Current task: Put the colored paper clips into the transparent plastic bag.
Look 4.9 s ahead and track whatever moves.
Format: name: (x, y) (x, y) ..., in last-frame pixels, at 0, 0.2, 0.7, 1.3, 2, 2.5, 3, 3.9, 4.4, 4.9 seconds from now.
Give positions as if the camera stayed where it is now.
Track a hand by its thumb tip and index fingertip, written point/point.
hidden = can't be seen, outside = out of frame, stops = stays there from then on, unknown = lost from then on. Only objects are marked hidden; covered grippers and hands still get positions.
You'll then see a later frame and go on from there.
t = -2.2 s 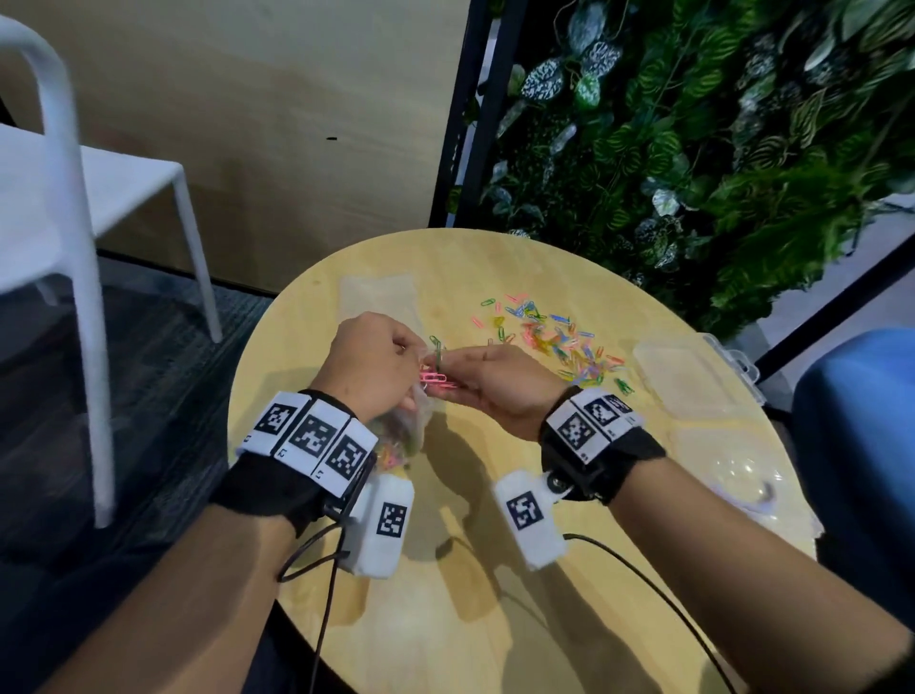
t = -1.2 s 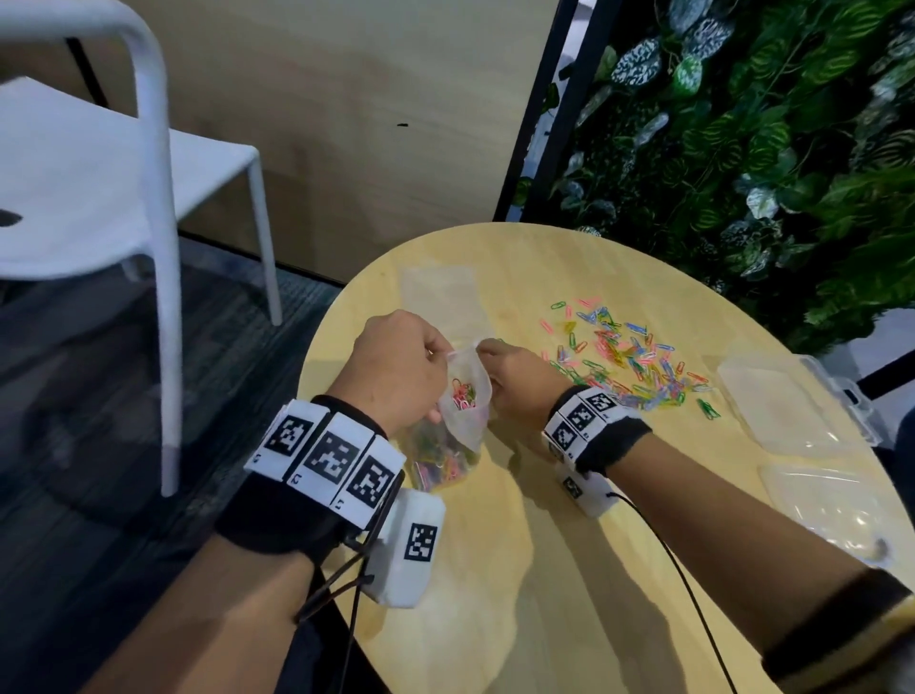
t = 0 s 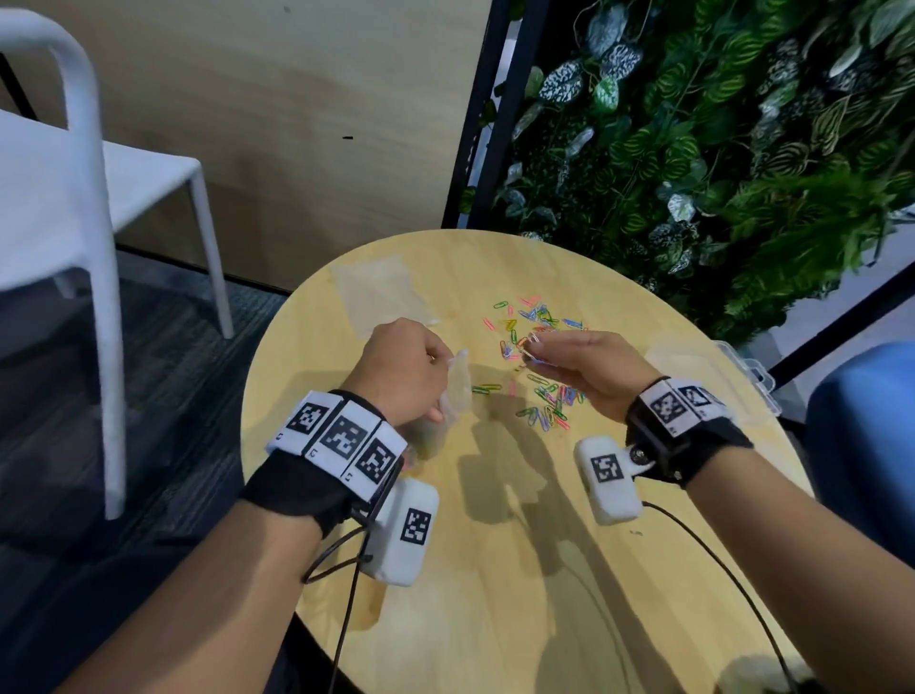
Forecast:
transparent zip bag for paper clips: (440, 408) (441, 418) (427, 429) (408, 406) (444, 406) (491, 427) (496, 435) (475, 414) (497, 415) (484, 435)
colored paper clips: (538, 358) (568, 347) (568, 347) (568, 347) (560, 349) (582, 344) (582, 344) (550, 351) (565, 355) (556, 345)
left hand: (437, 356)/(453, 372) (447, 352)/(463, 364) (446, 349)/(457, 353) (400, 328)/(418, 336) (445, 340)/(461, 349) (512, 350)/(525, 355) (518, 359)/(528, 367) (473, 349)/(483, 366) (495, 363)/(503, 380) (501, 367)/(509, 384)
right hand: (535, 348)/(529, 345) (493, 363)/(478, 356) (459, 388)/(446, 391) (475, 428)/(464, 386) (579, 392)/(566, 390) (528, 386)/(514, 368) (544, 398)/(518, 415) (592, 387)/(586, 392) (597, 374)/(585, 367) (519, 401)/(508, 390)

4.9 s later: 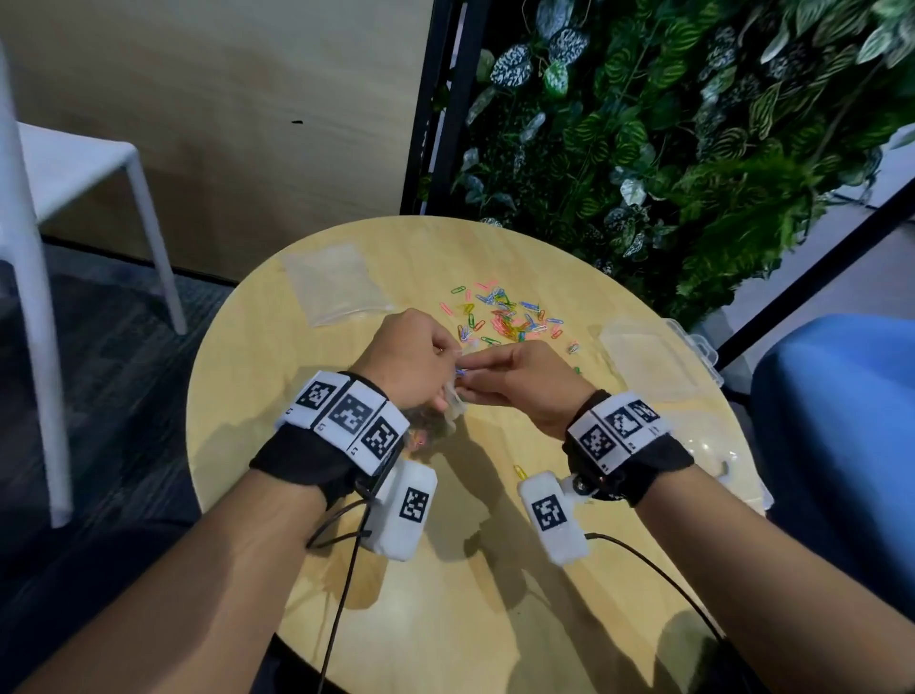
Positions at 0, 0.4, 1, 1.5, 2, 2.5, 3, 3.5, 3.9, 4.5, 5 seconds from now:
transparent zip bag for paper clips: (436, 415) (439, 400) (428, 396) (435, 396) (466, 399) (452, 412) (430, 390) (437, 390) (443, 391) (444, 389) (443, 410)
left hand: (451, 347)/(459, 364) (439, 344)/(448, 363) (419, 339)/(431, 353) (427, 338)/(440, 353) (456, 350)/(464, 374) (457, 345)/(467, 364) (424, 323)/(438, 339) (429, 329)/(442, 345) (431, 332)/(447, 349) (441, 335)/(457, 349) (462, 336)/(475, 350)
right hand: (470, 380)/(460, 370) (513, 398)/(513, 388) (483, 376)/(539, 349) (517, 363)/(514, 370) (520, 342)/(514, 341) (480, 388)/(463, 380) (540, 409)/(587, 384) (531, 319)/(562, 343) (512, 338)/(515, 331) (518, 342)/(510, 334) (472, 374)/(464, 364)

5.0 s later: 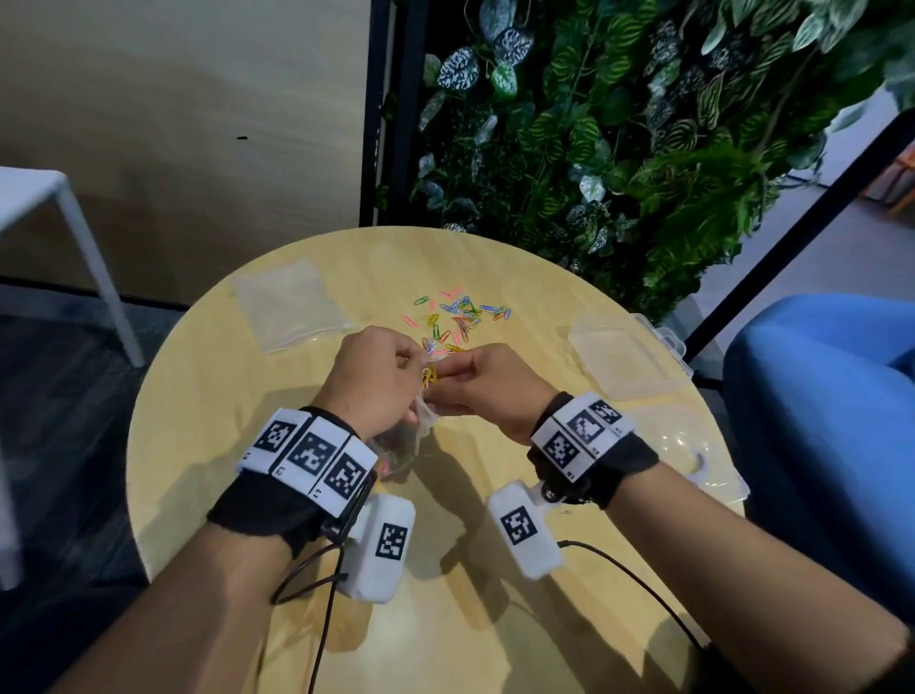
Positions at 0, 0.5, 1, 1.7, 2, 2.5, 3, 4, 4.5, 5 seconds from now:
transparent zip bag for paper clips: (405, 434) (360, 390) (362, 385) (406, 397) (410, 409) (393, 413) (375, 393) (387, 396) (393, 407) (388, 407)
colored paper clips: (455, 321) (455, 321) (437, 337) (458, 342) (448, 349) (417, 332) (417, 332) (425, 351) (416, 337) (379, 397)
left hand: (419, 355)/(433, 367) (342, 313)/(361, 319) (348, 315)/(369, 320) (401, 340)/(416, 351) (408, 341)/(420, 351) (398, 338)/(412, 344) (367, 327)/(383, 339) (380, 333)/(394, 344) (391, 337)/(406, 346) (392, 335)/(406, 340)
right hand: (432, 393)/(424, 382) (478, 307)/(477, 301) (451, 307)/(446, 305) (484, 317)/(477, 312) (437, 361)/(420, 364) (421, 379)/(400, 370) (486, 341)/(502, 325) (464, 348)/(461, 353) (435, 357)/(417, 349) (411, 368)/(404, 367)

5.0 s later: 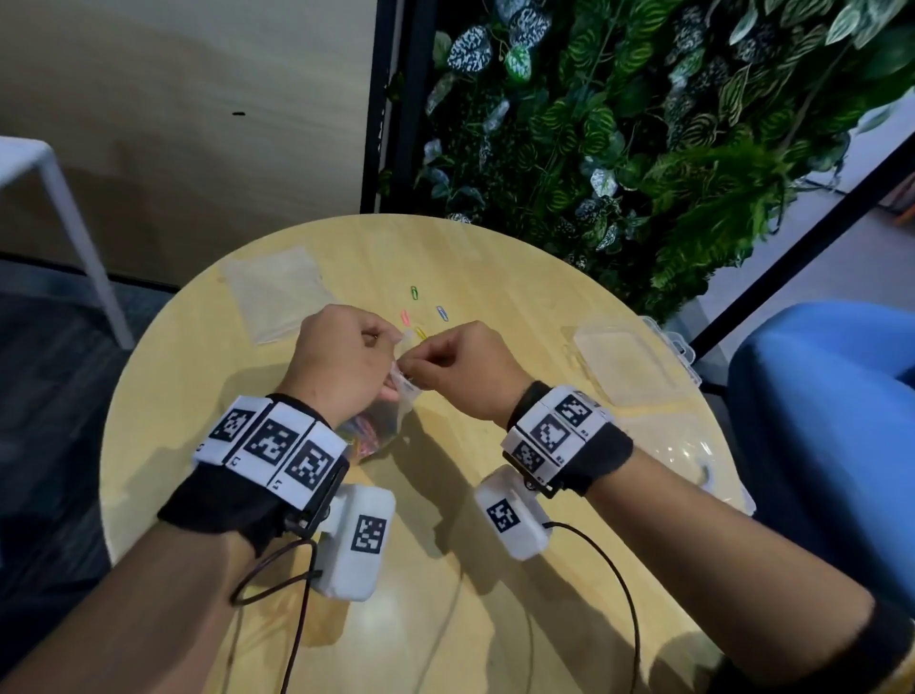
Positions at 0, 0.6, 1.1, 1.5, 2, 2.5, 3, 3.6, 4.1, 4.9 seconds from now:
transparent zip bag for paper clips: (383, 411) (349, 392) (361, 402) (378, 403) (408, 404) (404, 418) (374, 413) (365, 395) (387, 394) (426, 428)
colored paper clips: (369, 429) (305, 392) (321, 412) (330, 443) (503, 376) (458, 398) (340, 433) (232, 417) (300, 470) (524, 422)
left hand: (389, 334)/(405, 339) (339, 320)/(358, 327) (362, 326)/(376, 336) (375, 339)/(390, 349) (407, 350)/(419, 361) (408, 351)/(422, 362) (381, 336)/(396, 343) (359, 325)/(374, 337) (376, 339)/(394, 350) (439, 370)/(451, 379)
right hand: (409, 369)/(402, 368) (442, 295)/(449, 286) (429, 374)/(418, 346) (496, 394)/(487, 398) (492, 349)/(482, 344) (438, 383)/(414, 366) (422, 374)/(383, 366) (469, 350)/(464, 330) (503, 432)/(500, 432) (461, 401)/(445, 399)

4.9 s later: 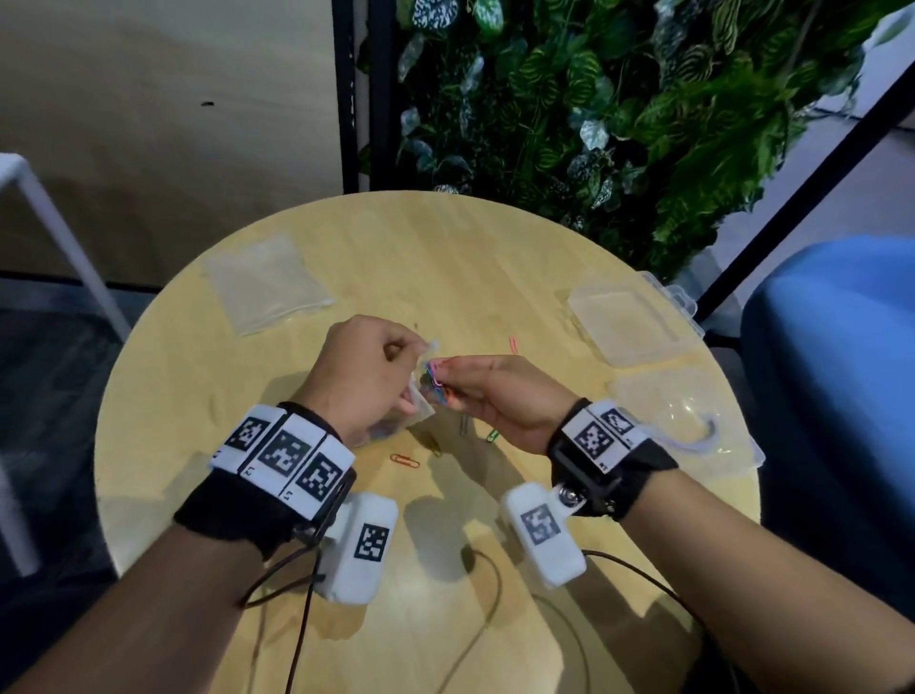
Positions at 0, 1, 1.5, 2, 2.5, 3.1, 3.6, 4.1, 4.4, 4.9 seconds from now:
transparent zip bag for paper clips: (406, 403) (355, 386) (335, 382) (335, 391) (361, 393) (363, 396) (349, 408) (353, 388) stops
colored paper clips: (436, 381) (333, 421) (315, 415) (314, 426) (339, 424) (345, 423) (337, 424) (333, 420) (325, 426) (327, 428)
left hand: (414, 344)/(429, 352) (349, 321)/(368, 329) (320, 314)/(339, 319) (318, 318)/(341, 326) (346, 328)/(367, 341) (358, 338)/(375, 351) (343, 330)/(363, 342) (328, 325)/(351, 339) stops
right hand: (441, 373)/(427, 374) (502, 345)/(512, 343) (389, 451)/(402, 397) (474, 426)/(471, 392) (503, 469)/(479, 452) (487, 400)/(494, 402) (366, 355)/(362, 368) (494, 440)/(480, 413) (456, 482)/(413, 430) (471, 501)/(463, 502)

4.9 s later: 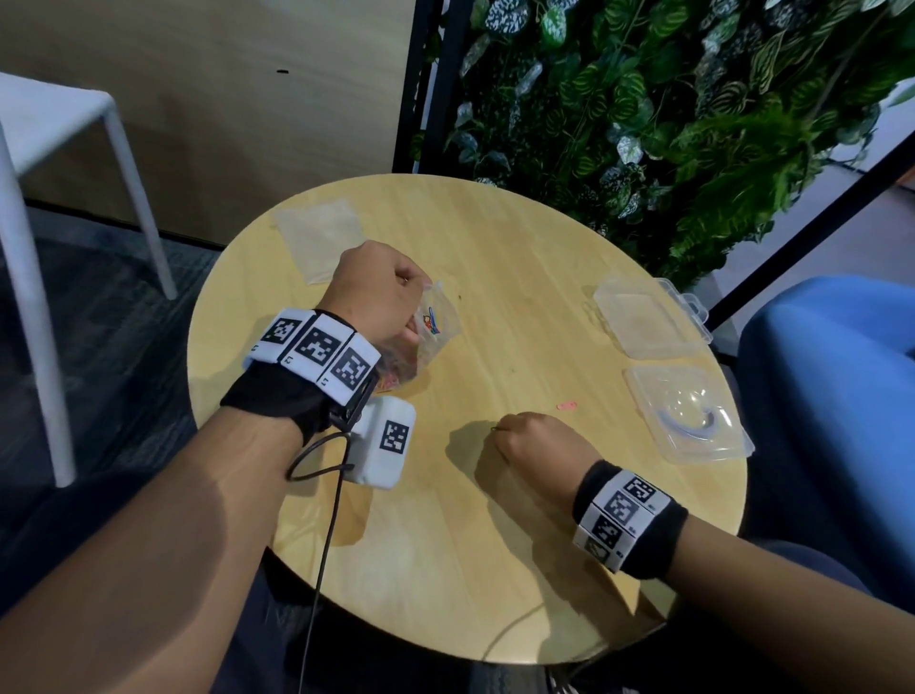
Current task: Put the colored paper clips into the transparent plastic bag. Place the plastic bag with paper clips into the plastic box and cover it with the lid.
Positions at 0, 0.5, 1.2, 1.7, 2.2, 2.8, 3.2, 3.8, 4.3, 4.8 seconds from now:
transparent zip bag for paper clips: (423, 335) (423, 338) (448, 361) (468, 359) (491, 365) (491, 370) (478, 391) (469, 370) (456, 366) (456, 366)
colored paper clips: (399, 363) (406, 366) (432, 378) (443, 381) (450, 385) (467, 377) (448, 403) (447, 384) (418, 399) (418, 399)
empty transparent plastic bag: (320, 236) (320, 236) (320, 236) (320, 236) (320, 236) (320, 236) (320, 236) (320, 236) (320, 236) (410, 202)
clear plastic box: (650, 316) (650, 316) (650, 316) (650, 316) (650, 316) (650, 316) (650, 316) (650, 316) (646, 310) (608, 316)
left hand: (413, 281)/(428, 294) (416, 280)/(433, 296) (461, 294)/(471, 307) (480, 298)/(489, 310) (492, 306)/(502, 319) (495, 308)/(507, 322) (508, 331)/(502, 333) (429, 301)/(423, 308) (364, 293)/(373, 284) (372, 230)/(416, 195)
right hand: (506, 447)/(497, 448) (520, 428)/(522, 421) (471, 331)/(470, 330) (564, 408)/(566, 395) (544, 363)/(545, 373) (509, 349)/(502, 352) (498, 341)/(493, 359) (498, 343)/(494, 354) (643, 343)/(637, 313) (600, 330)/(587, 335)

